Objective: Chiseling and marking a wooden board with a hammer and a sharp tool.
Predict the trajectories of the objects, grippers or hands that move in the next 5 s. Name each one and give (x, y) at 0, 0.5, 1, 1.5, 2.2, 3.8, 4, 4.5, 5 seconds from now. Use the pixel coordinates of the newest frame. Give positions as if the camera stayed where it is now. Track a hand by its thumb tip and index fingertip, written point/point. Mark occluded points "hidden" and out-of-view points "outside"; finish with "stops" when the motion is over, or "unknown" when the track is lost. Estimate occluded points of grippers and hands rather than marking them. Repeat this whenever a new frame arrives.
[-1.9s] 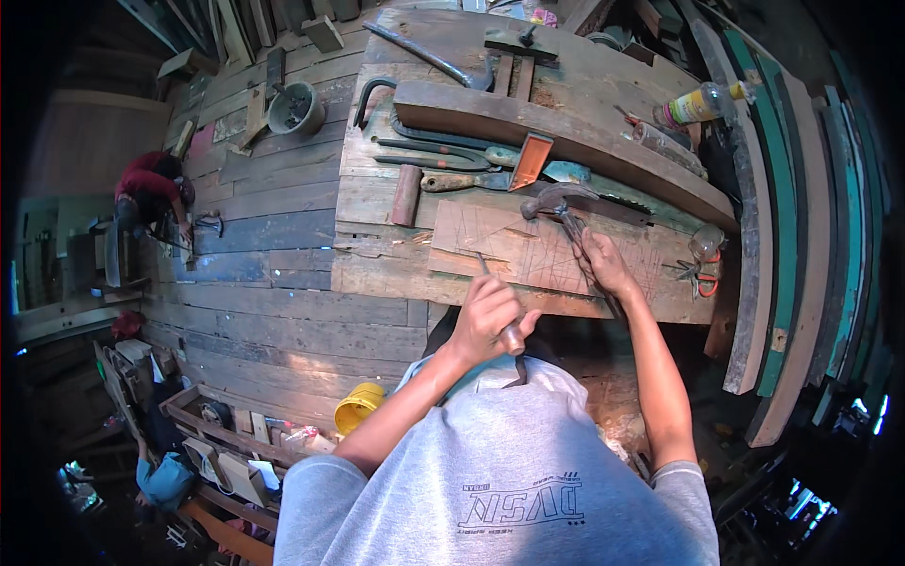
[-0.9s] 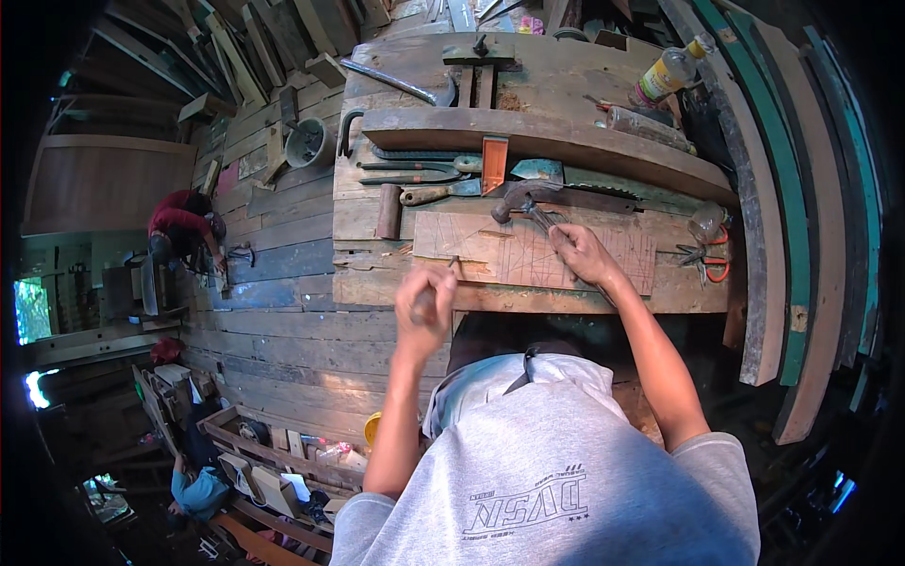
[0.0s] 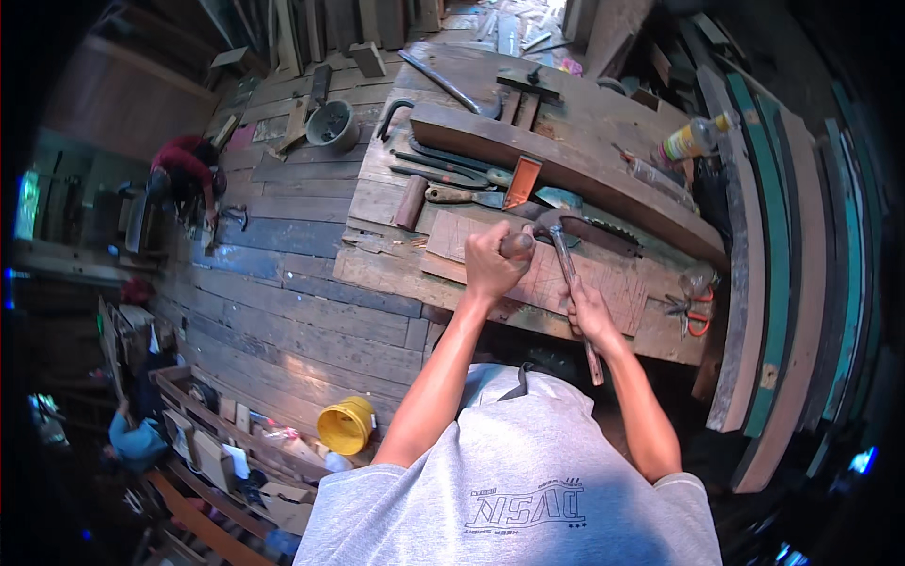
claw hammer: (564, 262) (697, 265) (731, 263) (725, 240) (720, 261) (566, 251) (571, 253) (567, 249) (567, 246)
wooden-handled chisel: (506, 249) (510, 249) (511, 248) (509, 247) (509, 245) (505, 232) (504, 224) (516, 267) (535, 277)
left hand: (526, 229)/(506, 248) (537, 233)/(521, 239) (533, 235)/(521, 239) (539, 232)/(520, 237) (533, 233)/(521, 236) (530, 220)/(519, 214) (525, 210)/(519, 205) (538, 265)/(530, 257) (563, 279)/(551, 272)
right hand: (575, 278)/(561, 296) (690, 290)/(660, 298) (712, 296)/(690, 294) (723, 278)/(696, 286) (702, 296)/(671, 293) (577, 269)/(577, 293) (578, 267)/(576, 291) (576, 264)/(574, 287) (573, 261)/(562, 275)

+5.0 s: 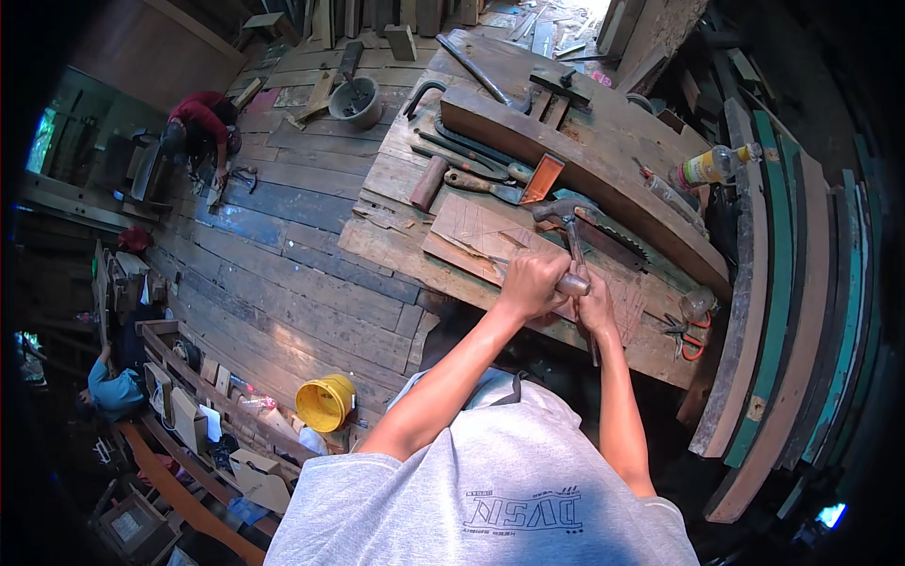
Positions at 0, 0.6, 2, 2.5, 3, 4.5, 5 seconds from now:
claw hammer: (575, 250) (582, 258) (655, 273) (594, 258) (584, 254) (575, 249) (575, 247)
wooden-handled chisel: (540, 275) (524, 249) (536, 259) (517, 259) (488, 219) (544, 296) (538, 285)
left hand: (568, 281)/(558, 272) (550, 235)/(533, 245) (566, 254)/(553, 250) (549, 245)/(539, 250) (512, 192)/(510, 205) (580, 304)/(563, 298) (570, 286)/(551, 283)
right hand: (579, 266)/(566, 279) (590, 263)/(581, 286) (657, 304)/(642, 328) (602, 269)/(585, 293) (591, 268)/(579, 291) (581, 267)/(573, 290) (581, 265)/(570, 285)

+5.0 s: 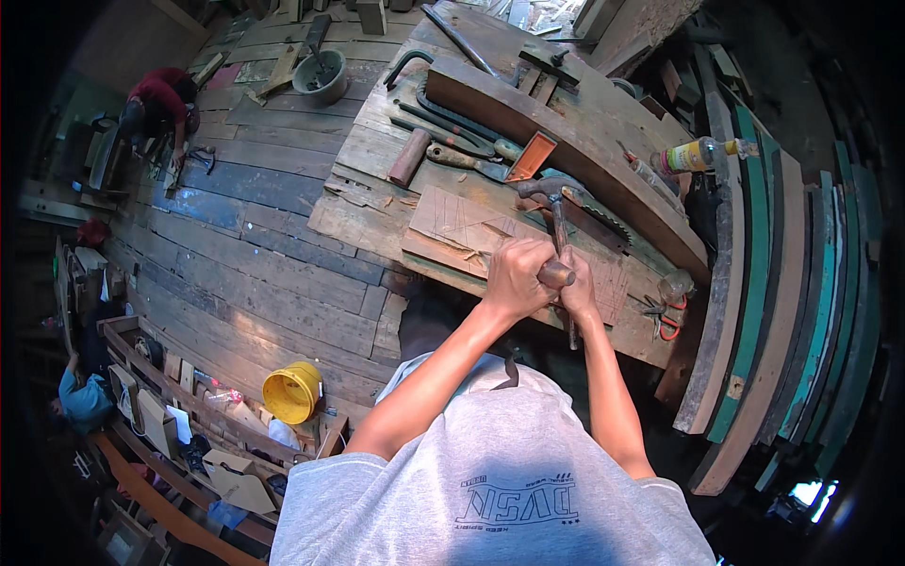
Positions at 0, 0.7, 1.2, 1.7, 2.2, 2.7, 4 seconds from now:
claw hammer: (559, 228) (560, 226) (582, 232) (639, 276) (634, 274) (714, 280) (594, 240)
wooden-handled chisel: (529, 267) (529, 266) (524, 252) (523, 242) (525, 245) (527, 245) (527, 286)
left hand: (562, 268)/(543, 265) (560, 264)/(541, 261) (550, 244)/(537, 246) (556, 234)/(541, 237) (557, 241)/(542, 242) (557, 239)/(541, 241) (544, 302)/(544, 291)
right hand: (565, 246)/(552, 266) (564, 247)/(554, 265) (589, 250)/(574, 271) (651, 303)/(658, 315) (643, 307)/(641, 321) (685, 322)/(670, 321) (601, 257)/(583, 279)

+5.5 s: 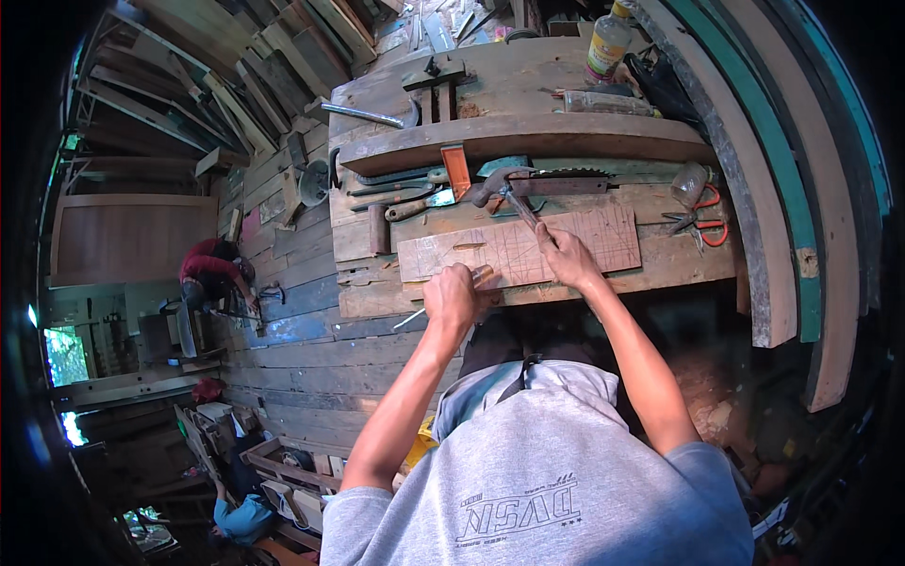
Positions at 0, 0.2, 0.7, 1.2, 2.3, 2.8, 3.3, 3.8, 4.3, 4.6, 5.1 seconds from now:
claw hammer: (525, 212) (523, 210) (525, 209) (530, 206) (534, 209) (537, 210) (544, 209) (547, 208) (553, 211) stops
wooden-handled chisel: (444, 297) (432, 292) (391, 274) (423, 305) (400, 274) (397, 269) (463, 314) (451, 299) (464, 275) (485, 291) (479, 288)
left hand: (490, 294)/(465, 290) (460, 283)/(443, 281) (406, 272)/(404, 256) (440, 308)/(443, 283) (406, 275)/(408, 258) (416, 263)/(405, 261) (501, 329)/(477, 326) (487, 302)/(464, 303) (501, 273)/(477, 274) (522, 295)/(499, 300) (515, 286)/(486, 294)
right hand: (534, 226)/(546, 250) (534, 224)/(544, 248) (534, 225)/(545, 252) (540, 224)/(550, 254) (547, 225)/(554, 254) (551, 223)/(558, 254) (557, 221)/(563, 252) (558, 224)/(566, 252) stops

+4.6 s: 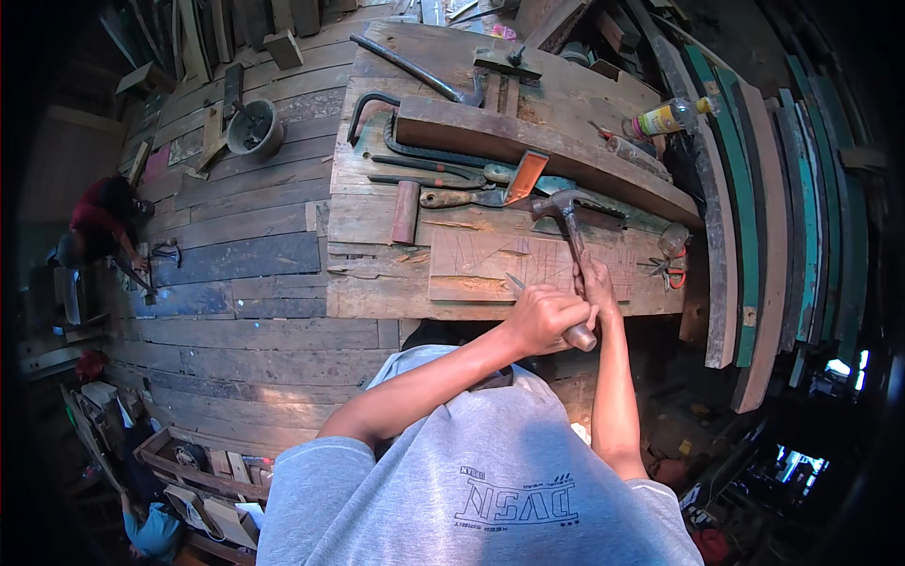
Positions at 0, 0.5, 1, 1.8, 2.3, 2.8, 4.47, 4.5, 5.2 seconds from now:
claw hammer: (574, 238) (575, 239) (574, 239) (689, 282) (688, 343) (711, 335) (763, 366) (767, 375) (672, 332)
wooden-handled chisel: (552, 311) (542, 306) (542, 306) (546, 285) stops
left hand: (592, 320)/(571, 322) (580, 310)/(555, 315) (580, 302)/(557, 310) (567, 289)/(564, 277) stops
right hand: (585, 250)/(577, 276) (585, 251)/(577, 276) (586, 251)/(575, 275) (683, 308)/(659, 314) (676, 370)/(662, 371) (694, 363)/(680, 370) (721, 379)/(697, 388) (735, 383)/(708, 390) (645, 355)/(637, 367)

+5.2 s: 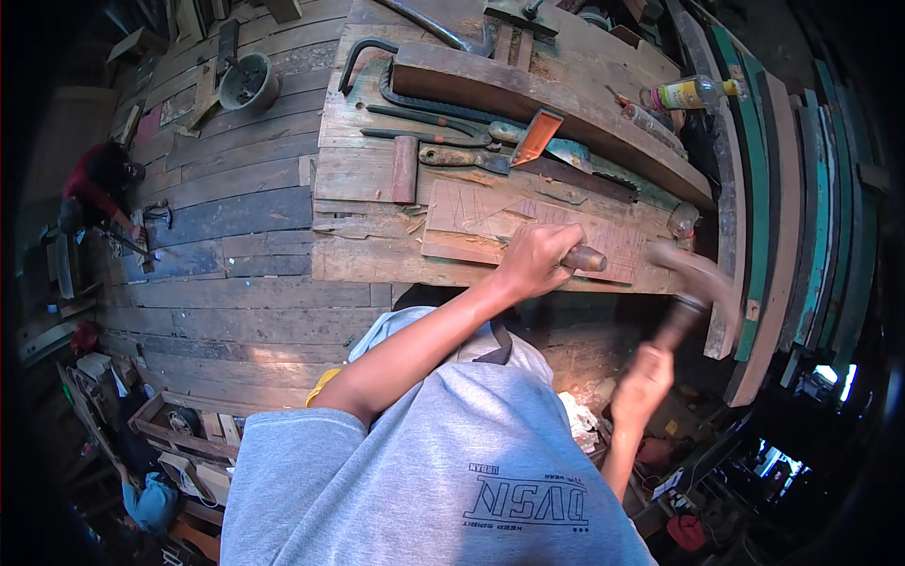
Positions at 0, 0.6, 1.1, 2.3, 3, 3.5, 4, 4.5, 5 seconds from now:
claw hammer: (679, 320) (685, 290) (722, 368) (633, 256) (558, 200) stops
wooden-handled chisel: (554, 252) (547, 261) (548, 258) (543, 254) (566, 255) (549, 198) (523, 166) (462, 217) (494, 292)
left hand: (569, 262)/(570, 246) (568, 278)/(566, 249) (578, 262)/(562, 261) (571, 256)/(557, 253) (609, 246)/(596, 247) (591, 169)/(567, 191) (570, 114)/(546, 131) (473, 188)/(466, 211) (506, 317)/(500, 321)
right hand: (650, 341)/(639, 352) (674, 321)/(645, 328) (694, 376)/(667, 374) (643, 275)/(619, 297) (583, 216)/(575, 240) (573, 223)/(560, 223) (574, 222)/(562, 228) (574, 221)/(561, 215) (571, 223)/(558, 222)

